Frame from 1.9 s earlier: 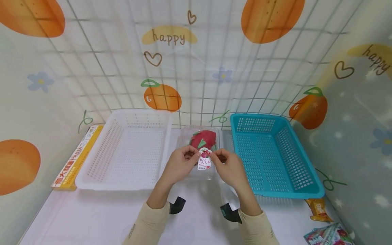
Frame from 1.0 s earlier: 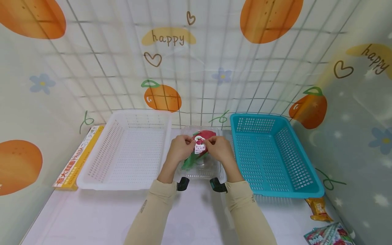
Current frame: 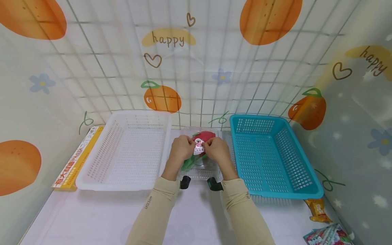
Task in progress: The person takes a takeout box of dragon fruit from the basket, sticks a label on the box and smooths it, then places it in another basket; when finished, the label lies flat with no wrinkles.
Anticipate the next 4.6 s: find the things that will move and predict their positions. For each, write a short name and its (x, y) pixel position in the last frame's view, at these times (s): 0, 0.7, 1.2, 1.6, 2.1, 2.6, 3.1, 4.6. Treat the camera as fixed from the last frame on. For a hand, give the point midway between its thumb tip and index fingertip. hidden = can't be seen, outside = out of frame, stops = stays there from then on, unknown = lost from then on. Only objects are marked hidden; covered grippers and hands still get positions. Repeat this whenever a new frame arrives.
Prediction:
left hand: (192, 145) (192, 146) (193, 143) (192, 146) (193, 153) (193, 152) (198, 152) (189, 160)
right hand: (203, 146) (203, 147) (204, 144) (203, 146) (203, 151) (202, 151) (208, 145) (207, 160)

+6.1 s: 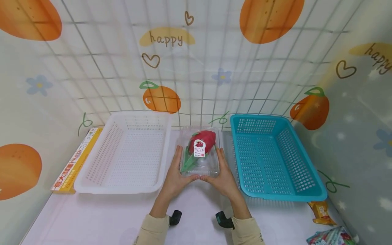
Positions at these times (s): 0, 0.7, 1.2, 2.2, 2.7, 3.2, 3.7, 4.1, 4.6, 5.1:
clear plastic takeout box with dragon fruit: (200, 152) (201, 149) (204, 146) (225, 145) (243, 145) (255, 145) (264, 147) (266, 147) stops
white and red fruit label sticker: (199, 148) (200, 143) (203, 141) (225, 137) (243, 137) (257, 138) (264, 141) (267, 141) stops
left hand: (189, 160) (190, 157) (192, 155) (215, 154) (233, 154) (245, 155) (253, 157) (256, 157) stops
right hand: (207, 161) (209, 158) (213, 157) (235, 157) (255, 159) (269, 159) (278, 160) (282, 160) (282, 161) unknown

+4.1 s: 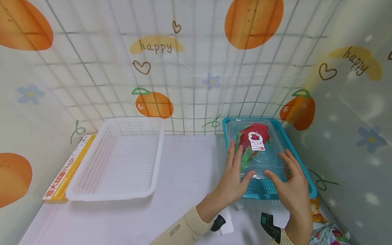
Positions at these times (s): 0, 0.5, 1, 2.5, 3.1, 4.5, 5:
clear plastic takeout box with dragon fruit: (256, 148) (257, 148) (258, 150) (260, 157) stops

